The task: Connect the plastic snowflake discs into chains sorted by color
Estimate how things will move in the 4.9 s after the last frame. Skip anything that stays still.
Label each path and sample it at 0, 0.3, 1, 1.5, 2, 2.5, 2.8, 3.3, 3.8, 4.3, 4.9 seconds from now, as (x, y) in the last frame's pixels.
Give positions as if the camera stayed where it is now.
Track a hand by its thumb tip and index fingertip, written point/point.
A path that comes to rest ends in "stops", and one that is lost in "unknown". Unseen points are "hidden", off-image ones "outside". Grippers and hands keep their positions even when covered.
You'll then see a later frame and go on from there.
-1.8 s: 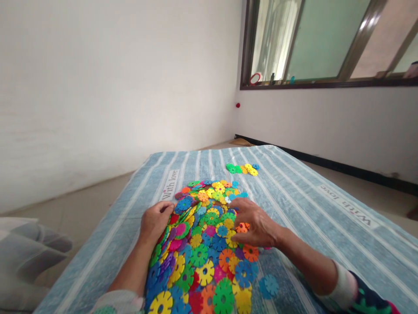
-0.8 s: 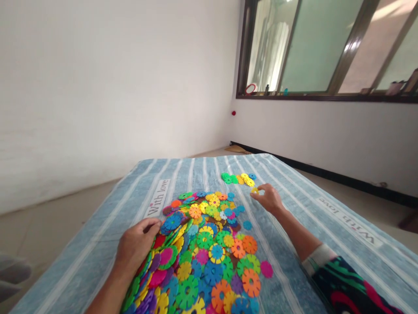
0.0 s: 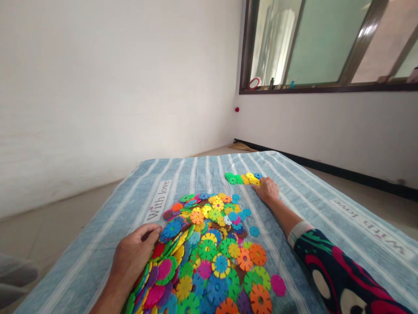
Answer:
small yellow snowflake disc: hidden hidden hidden hidden (230, 273) (230, 273) (230, 274) (233, 226) (261, 186) (256, 182) (256, 183)
right hand: (253, 185)/(258, 184) (255, 187)/(260, 185) (227, 284)/(218, 267) (230, 282)/(238, 277) (233, 294)/(227, 273) (232, 299)/(228, 276) (230, 290)/(229, 279) (239, 231)/(235, 221) (260, 188)/(261, 184) (255, 184)/(259, 181) (254, 186)/(259, 180)

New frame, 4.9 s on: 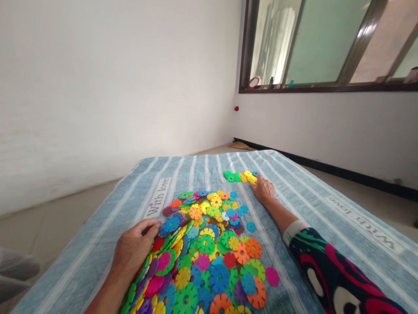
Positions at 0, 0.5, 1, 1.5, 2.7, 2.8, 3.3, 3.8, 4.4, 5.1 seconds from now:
small yellow snowflake disc: hidden hidden hidden outside outside outside (261, 216) (259, 184) stops
right hand: (252, 184)/(256, 178) (255, 190)/(260, 183) (246, 297)/(242, 290) (246, 295)/(242, 288) outside outside (265, 208)/(263, 213) (263, 182)/(261, 185) (261, 183)/(260, 186) (258, 187)/(260, 187)

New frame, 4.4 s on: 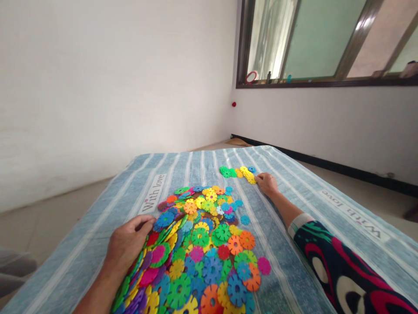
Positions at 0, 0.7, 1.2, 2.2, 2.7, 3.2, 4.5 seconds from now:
small yellow snowflake disc: hidden hidden outside outside outside (237, 232) (252, 179)
right hand: (256, 179)/(255, 181) (253, 182)/(255, 182) (257, 192)/(257, 190) (239, 313)/(227, 296) (233, 308)/(226, 301) (242, 226)/(243, 226) (250, 183)/(252, 176)

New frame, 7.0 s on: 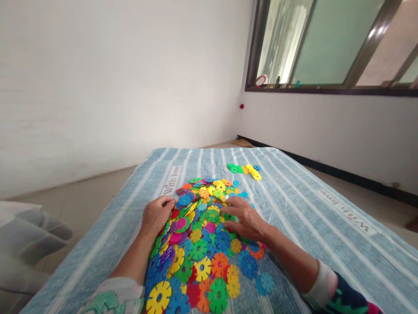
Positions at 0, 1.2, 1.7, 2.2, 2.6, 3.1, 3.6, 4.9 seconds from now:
small yellow snowflake disc: hidden (225, 209) (241, 187) (259, 177) stops
right hand: (224, 225)/(219, 214) (224, 213)/(222, 207) (245, 186)/(244, 186) (261, 175)/(260, 175) (261, 177)/(258, 173) (258, 180)/(259, 174) (259, 180)/(259, 176) (256, 207)/(252, 211)

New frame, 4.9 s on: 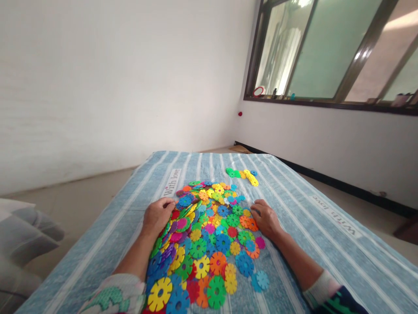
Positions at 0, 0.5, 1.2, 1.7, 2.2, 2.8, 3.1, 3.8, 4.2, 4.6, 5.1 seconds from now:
small yellow snowflake disc: (247, 213) (247, 212) (251, 183) (247, 174) stops
right hand: (253, 210)/(249, 214) (249, 214)/(244, 212) (253, 183)/(250, 184) (246, 176)/(244, 176) (254, 173)/(251, 173) (250, 198)/(247, 199) (245, 214)/(244, 223) (247, 214)/(243, 218) (247, 214)/(243, 217) (244, 216)/(241, 221) (240, 223)/(239, 226)

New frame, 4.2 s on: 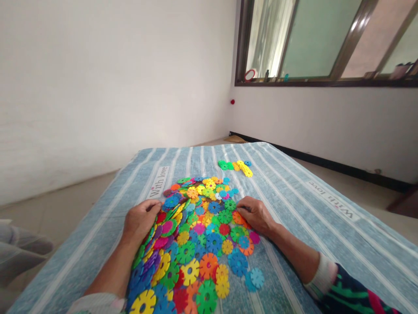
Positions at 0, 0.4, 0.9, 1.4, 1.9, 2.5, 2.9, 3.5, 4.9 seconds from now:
small yellow snowflake disc: (227, 247) (227, 247) (227, 247) (227, 247) (227, 247) (227, 247) (229, 249) (239, 186) (248, 175)
right hand: (240, 209)/(236, 213) (236, 213)/(234, 217) (231, 221)/(231, 223) (219, 229)/(218, 227) (222, 225)/(223, 227) (223, 238)/(225, 234) (227, 259)/(229, 246) (242, 184)/(240, 186) (232, 191)/(230, 193)

